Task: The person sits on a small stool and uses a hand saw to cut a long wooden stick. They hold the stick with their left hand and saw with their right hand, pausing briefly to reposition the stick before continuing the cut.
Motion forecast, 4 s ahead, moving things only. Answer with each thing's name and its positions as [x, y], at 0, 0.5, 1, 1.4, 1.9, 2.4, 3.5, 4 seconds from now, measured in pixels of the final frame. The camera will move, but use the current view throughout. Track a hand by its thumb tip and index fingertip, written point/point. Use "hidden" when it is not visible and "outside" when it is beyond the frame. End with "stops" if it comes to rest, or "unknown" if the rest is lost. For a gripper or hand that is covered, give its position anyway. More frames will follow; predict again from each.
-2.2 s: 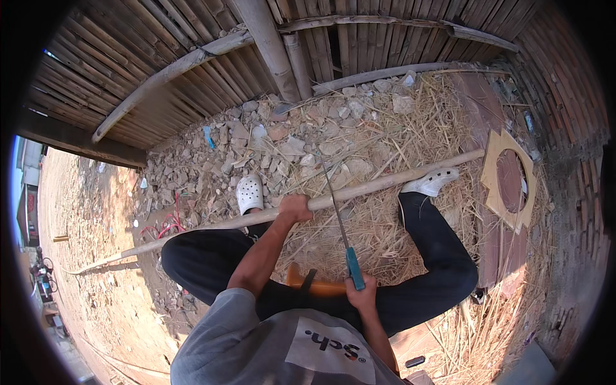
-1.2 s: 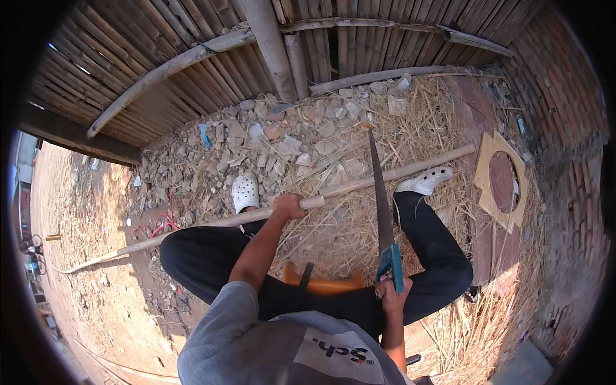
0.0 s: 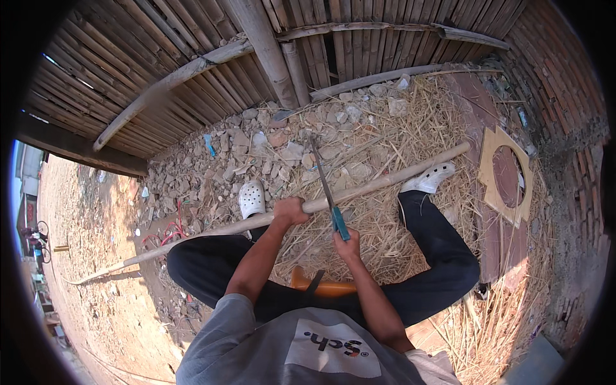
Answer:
hand saw with teal handle: [330, 197] [331, 215] [336, 262] [327, 320] outside outside [460, 311] [444, 313]
long bamboo pole: [258, 220] [251, 221] [157, 266] [131, 298] [115, 322] hidden [240, 259] [139, 277]
left hand: [305, 216]/[300, 207] [299, 215]/[295, 205] [260, 230]/[260, 216] [215, 279]/[216, 264] [185, 319]/[182, 304] unknown
right hand: [334, 237]/[336, 240] [331, 247]/[335, 249] [337, 297]/[340, 303] [321, 368]/[323, 370] outside outside [418, 344]/[427, 336] [402, 269]/[404, 262]

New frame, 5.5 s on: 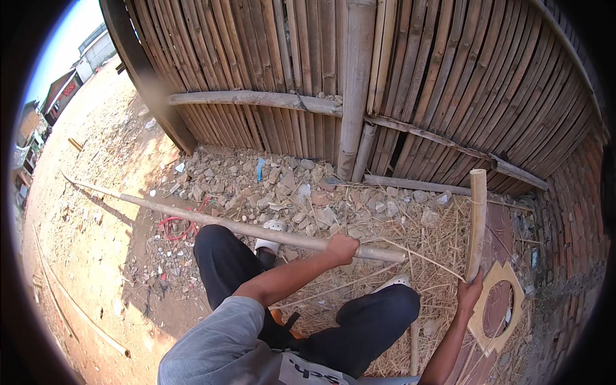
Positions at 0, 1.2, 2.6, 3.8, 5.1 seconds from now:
long bamboo pole: [236, 227] [350, 244] [229, 270] [249, 259] [249, 259]
short bamboo piece: [473, 265] [452, 337] outside [448, 364] hidden
left hand: [348, 255]/[351, 249] [417, 248]/[418, 229] [254, 302]/[254, 293] [290, 362]/[287, 347] [202, 287]/[199, 277]
right hand: [463, 278]/[479, 265] [468, 304]/[477, 304] outside outside [340, 358]/[351, 353]

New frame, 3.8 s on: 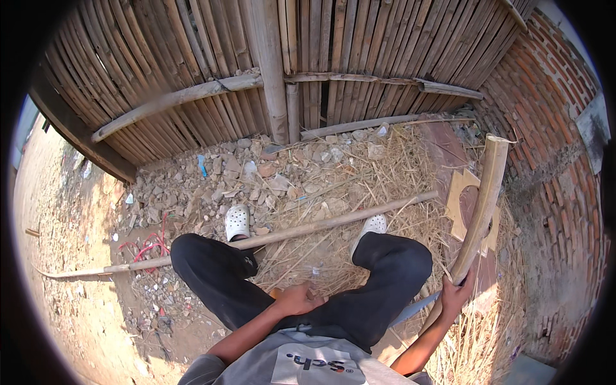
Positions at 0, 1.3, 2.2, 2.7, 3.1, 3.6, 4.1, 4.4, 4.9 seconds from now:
long bamboo pole: [255, 242] [255, 242] [255, 242] [255, 242] [255, 242] [255, 242] [271, 275] [265, 278] [236, 274]
short bamboo piece: [459, 269] hidden [423, 253] stops
left hand: [324, 298]/[312, 289] [213, 259]/[208, 248] [218, 281]/[217, 273] [181, 241]/[175, 231] [175, 256]/[175, 251] [202, 275]/[202, 268] outside outside outside
right hand: [446, 278]/[470, 261] [362, 292]/[369, 285] [356, 339]/[361, 333] [366, 315]/[369, 310] [404, 243]/[407, 237] [399, 248]/[395, 232] [358, 293]/[355, 281] [356, 300]/[349, 291] [316, 300]/[310, 291]

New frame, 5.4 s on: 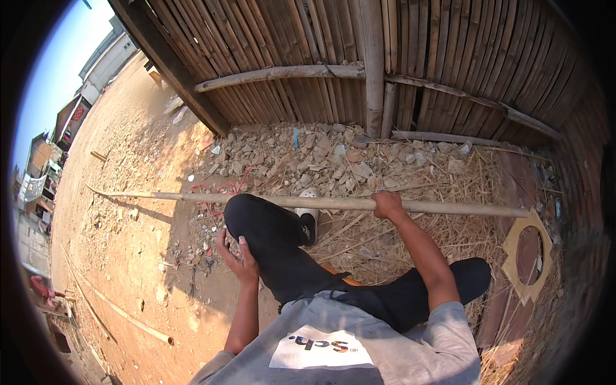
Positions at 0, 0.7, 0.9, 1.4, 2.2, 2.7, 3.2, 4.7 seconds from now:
long bamboo pole: [313, 203] [387, 175] [403, 156] [393, 177] [444, 188] [461, 196] [438, 180] [411, 166]
short bamboo piece: [466, 270] [466, 270] [466, 270] [466, 270] [466, 270] [493, 265] [551, 251] [468, 179]
left hand: [240, 239]/[224, 230] [367, 134]/[358, 122] [395, 141]/[391, 128] [388, 183]/[386, 174] [433, 186]/[429, 173] [450, 210]/[447, 197] [440, 199]/[438, 187] [425, 179]/[419, 175]
right hand: [380, 211]/[376, 204] [427, 183]/[426, 177] [439, 162]/[441, 155] [490, 248]/[492, 247] [483, 266]/[485, 270] [486, 265]/[488, 273] [559, 237]/[560, 243] [483, 175]/[480, 181]

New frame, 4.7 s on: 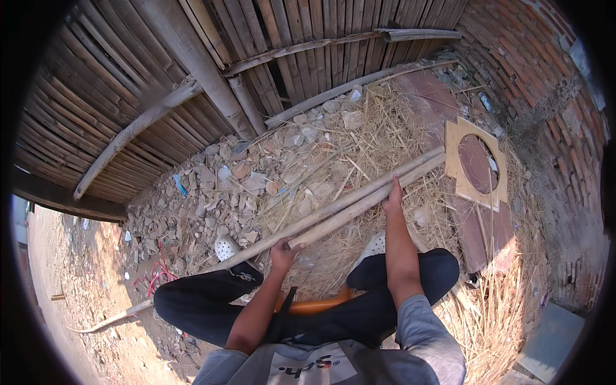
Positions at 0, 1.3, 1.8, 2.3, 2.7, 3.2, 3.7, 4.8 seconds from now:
long bamboo pole: [274, 239] [310, 202] [310, 202] [249, 227] [246, 230] [264, 240] [277, 263] [343, 242]
short bamboo piece: [371, 200] [390, 173] [371, 174] [361, 189] [358, 191] [441, 207] [538, 257] [402, 258]
left hand: [302, 246]/[292, 241] [327, 217]/[318, 210] [306, 220]/[299, 213] [278, 226]/[270, 215] [279, 223]/[270, 216] [276, 243]/[266, 230] [292, 266]/[281, 256] [352, 244]/[338, 237]
right hand: [392, 176]/[392, 180] [400, 161]/[406, 162] [381, 162]/[387, 161] [370, 169]/[380, 172] [365, 172]/[375, 176] [449, 193]/[461, 188] [524, 272]/[541, 251] [390, 336]/[391, 334]

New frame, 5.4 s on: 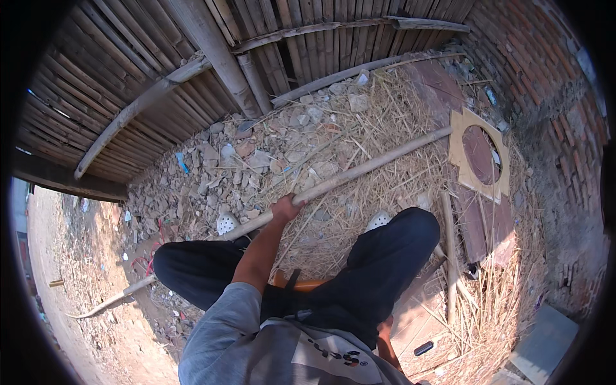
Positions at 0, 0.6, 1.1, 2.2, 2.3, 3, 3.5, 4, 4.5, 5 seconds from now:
hand saw with teal handle: [416, 284] [445, 247] [282, 226] [298, 188] [301, 186] [303, 157] [302, 158] [309, 152] [304, 153] [299, 156]
long bamboo pole: [272, 215] [247, 226] [242, 221] [260, 190] [262, 186] [266, 177] [266, 181] [272, 184] [267, 184] [265, 184]
left hand: [308, 202]/[296, 197] [287, 214]/[277, 208] [283, 206]/[274, 199] [287, 168]/[284, 176] [288, 164]/[285, 172] [293, 158]/[290, 166] [293, 159]/[290, 168] [301, 161]/[298, 169] [297, 161]/[294, 169] [294, 163]/[291, 171]
right hand: [378, 313]/[380, 314] [409, 354]/[418, 350] [307, 259]/[310, 260] [307, 224]/[311, 225] [308, 219]/[311, 220] [314, 198]/[317, 200] [313, 196]/[314, 197] [320, 196]/[321, 197] [314, 198]/[317, 201] [313, 199]/[314, 201]

